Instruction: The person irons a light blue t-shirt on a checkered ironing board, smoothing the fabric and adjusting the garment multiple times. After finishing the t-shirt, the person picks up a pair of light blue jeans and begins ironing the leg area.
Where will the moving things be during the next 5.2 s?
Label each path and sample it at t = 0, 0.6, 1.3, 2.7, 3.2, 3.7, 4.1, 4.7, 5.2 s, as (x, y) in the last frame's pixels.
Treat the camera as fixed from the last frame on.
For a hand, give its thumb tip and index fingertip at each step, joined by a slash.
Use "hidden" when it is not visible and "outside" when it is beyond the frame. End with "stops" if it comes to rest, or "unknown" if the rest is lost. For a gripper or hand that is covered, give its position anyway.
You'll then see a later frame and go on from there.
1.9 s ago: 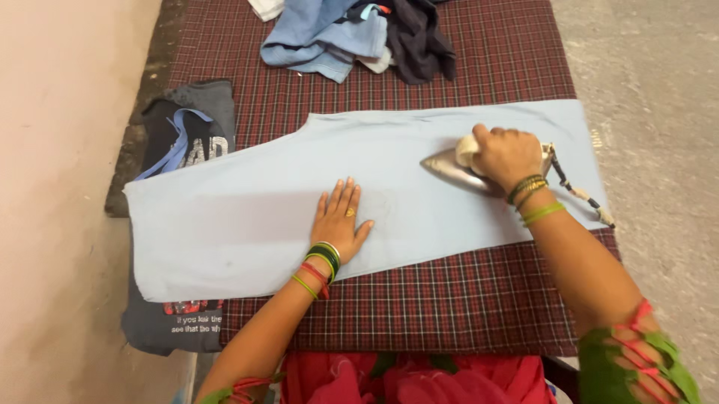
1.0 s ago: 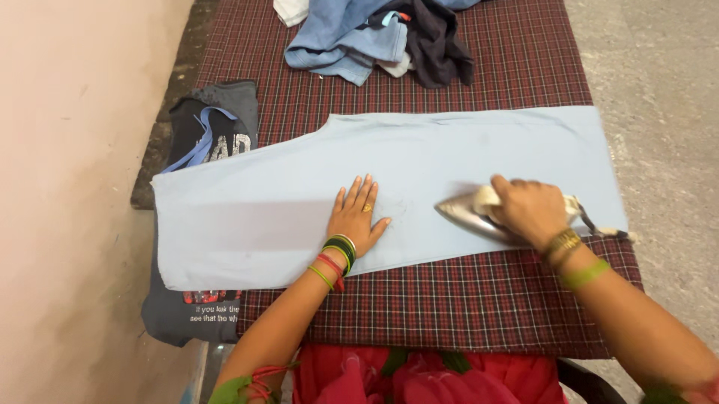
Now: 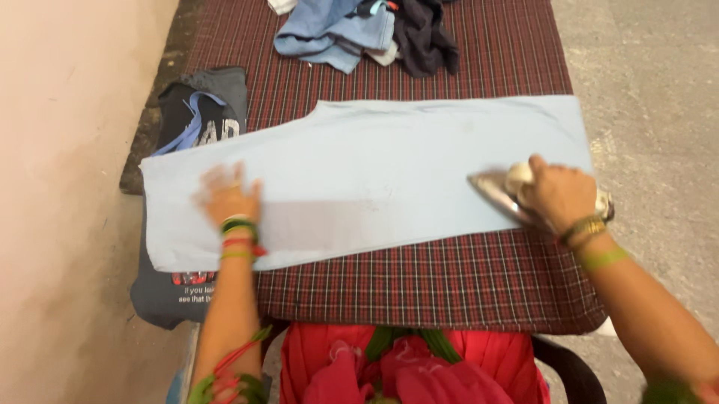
cream and steel clothes iron: (526, 195) (524, 145) (512, 197) (513, 131) (532, 209) (575, 130) (560, 154) (525, 145) (514, 128)
left hand: (257, 185)/(237, 164) (200, 198)/(165, 189) (180, 214)/(169, 213) (402, 229)/(412, 193) (394, 226)/(399, 190) (370, 181)/(357, 148) (363, 170)/(345, 142) (364, 175)/(348, 145) (358, 169)/(341, 138)
right hand: (510, 183)/(537, 175) (516, 118)/(537, 118) (499, 185)/(526, 174) (516, 102)/(526, 99) (518, 196)/(544, 188) (577, 100)/(597, 98) (551, 127)/(571, 126) (517, 124)/(538, 121) (521, 99)/(528, 96)

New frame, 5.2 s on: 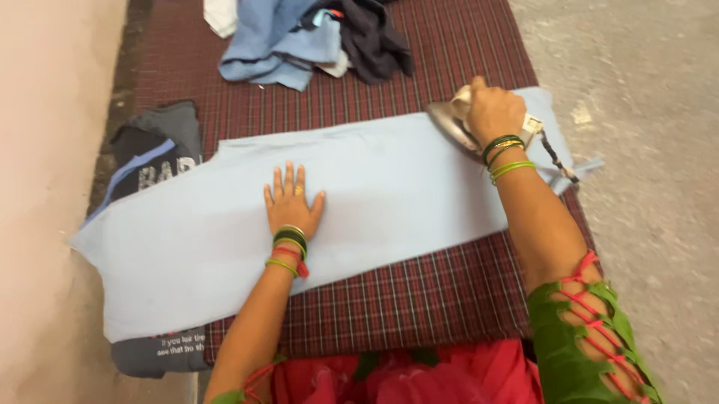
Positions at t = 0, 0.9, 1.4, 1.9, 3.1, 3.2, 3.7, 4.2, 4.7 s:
cream and steel clothes iron: (473, 126) (546, 125) (528, 155) (486, 199) (434, 195) (429, 176) (422, 139) (477, 213) (501, 140)
left hand: (322, 194)/(298, 165) (328, 214)/(310, 183) (323, 212)/(303, 182) (300, 210)/(272, 182) (315, 217)/(294, 189) (314, 216)/(294, 187) stops
right hand: (475, 94)/(482, 90) (540, 96)/(566, 101) (512, 128)/(540, 125) (471, 191)/(491, 177) (422, 186)/(436, 173) (412, 170)/(432, 155) (413, 114)/(424, 110) (462, 205)/(483, 194) (490, 115)/(511, 112)

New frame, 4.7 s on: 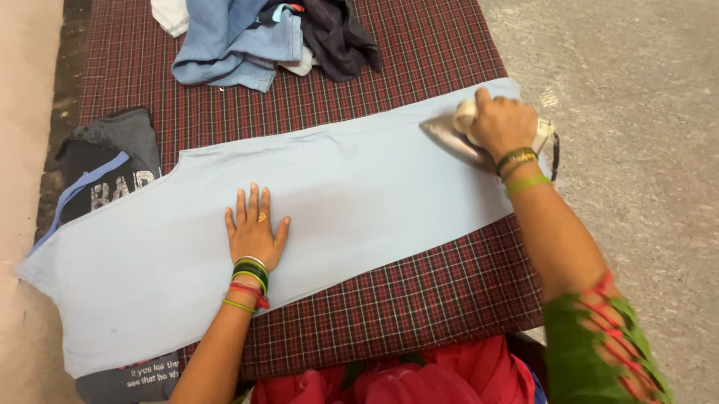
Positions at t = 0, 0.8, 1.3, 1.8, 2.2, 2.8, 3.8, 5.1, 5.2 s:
cream and steel clothes iron: (476, 137) (490, 209) (520, 130) (477, 188) (459, 188) (466, 118) (464, 140) (459, 183) (451, 211)
light blue t-shirt: (294, 215) (294, 215) (294, 215) (294, 215) (294, 215) (290, 222) (280, 231) (278, 245) (279, 244)
left hand: (287, 220)/(264, 190) (285, 223)/(262, 194) (287, 220)/(264, 190) (286, 220)/(262, 191) (259, 180)/(226, 155) (201, 148)/(193, 164) (289, 289)/(301, 278) (312, 325)/(305, 322) (313, 325)/(304, 325)
right hand: (464, 111)/(485, 108) (470, 197)/(497, 185) (510, 105)/(536, 98) (449, 180)/(485, 173) (440, 177)/(467, 164) (455, 93)/(473, 86) (449, 112)/(468, 107) (439, 170)/(458, 160) (437, 209)/(441, 187)

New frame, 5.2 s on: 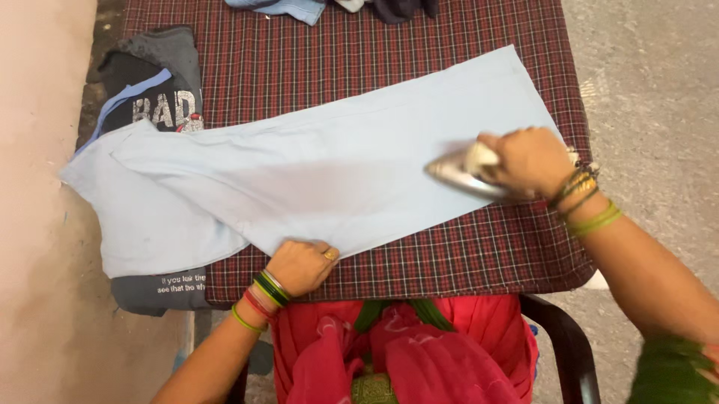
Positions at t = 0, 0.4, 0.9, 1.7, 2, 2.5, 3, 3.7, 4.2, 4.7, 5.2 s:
cream and steel clothes iron: (491, 172) (473, 118) (461, 113) (380, 117) (387, 127) (489, 170) (510, 82) (540, 139) (539, 86) (529, 171) (541, 75)
light blue t-shirt: (312, 180) (315, 178) (318, 182) (325, 182) (323, 185) (321, 183) (327, 183) (320, 174) (321, 172) (307, 177) (309, 170)
left hand: (336, 261)/(327, 260) (339, 260)/(330, 258) (338, 265)/(329, 259) (339, 264)/(331, 258) (339, 264)/(328, 259) (340, 265)/(330, 257) (339, 263)/(331, 255) (337, 256)/(329, 252) (332, 255)/(326, 252) (309, 261)/(306, 258) (311, 242)/(305, 241)
right hand: (477, 167)/(485, 146) (458, 91)/(474, 82) (440, 99)/(459, 85) (360, 99)/(370, 88) (363, 119)/(377, 105) (467, 164)/(490, 150) (502, 42)/(523, 40) (522, 112)/(560, 116) (530, 49)/(559, 46) (516, 142)/(545, 141) (551, 38)/(565, 30)

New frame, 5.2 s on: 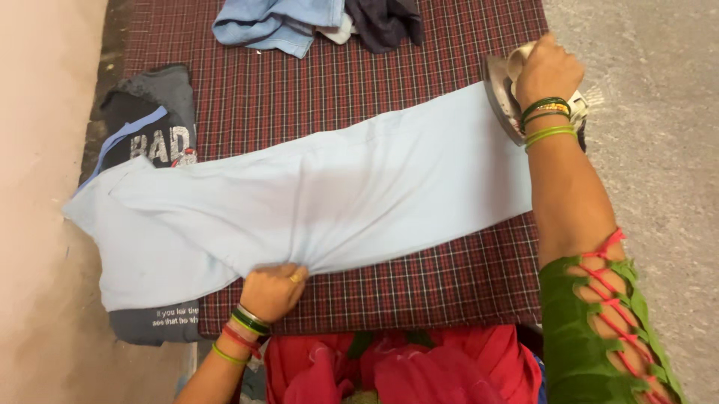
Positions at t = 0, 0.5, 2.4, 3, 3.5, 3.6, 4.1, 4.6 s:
cream and steel clothes iron: (526, 95) (522, 187) (530, 191) stops
light blue t-shirt: (298, 202) (247, 221) (316, 159) (325, 165) (322, 157) (318, 162) (325, 167) (316, 143)
left hand: (300, 276)/(295, 276) (183, 257)/(180, 262) (164, 191)/(139, 174) (308, 241)/(311, 205) (324, 229)/(325, 214) (310, 217)/(307, 208) (214, 132)/(192, 126) (169, 98)/(136, 92)
right hand: (530, 62)/(543, 55) (521, 157)/(536, 127) (595, 33)/outside (572, 123)/(582, 125) (580, 137)/(588, 139) (574, 141)/(590, 135) (483, 90)/(480, 74) (447, 57)/(449, 37)

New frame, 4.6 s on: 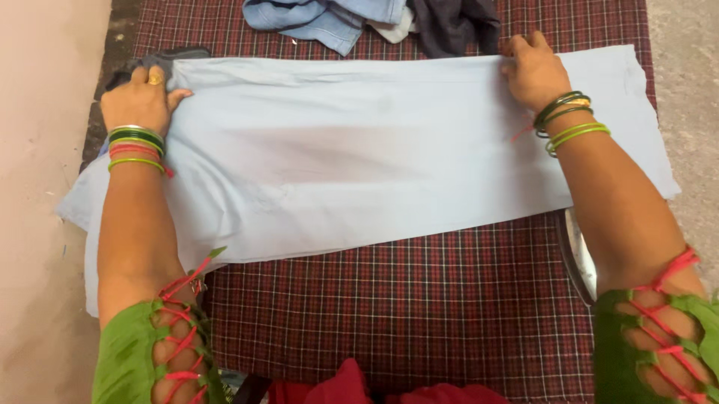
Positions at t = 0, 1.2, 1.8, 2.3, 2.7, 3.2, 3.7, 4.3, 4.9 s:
cream and steel clothes iron: (579, 258) (579, 258) (579, 258) (579, 258) (579, 258) (579, 258) (579, 258) (571, 264) (541, 267)
light blue t-shirt: (348, 155) (335, 155) (286, 179) (292, 150) (306, 156) (310, 154) (305, 160) (310, 163) (324, 155)
left hand: (191, 92)/(156, 83) (328, 235)/(329, 210) (291, 189)/(305, 165) (48, 164)/(46, 151) (84, 173)/(50, 162) (249, 202)/(236, 198) (204, 210)/(205, 202) (217, 250)/(211, 217) (244, 242)/(255, 227)
right hand: (505, 72)/(511, 50) (632, 105)/(650, 96) (385, 241)/(369, 209) (456, 221)/(445, 197) (456, 222)/(446, 200) (461, 216)/(453, 197) (449, 220)/(451, 197) (568, 265)/(564, 218) (615, 152)/(644, 139)

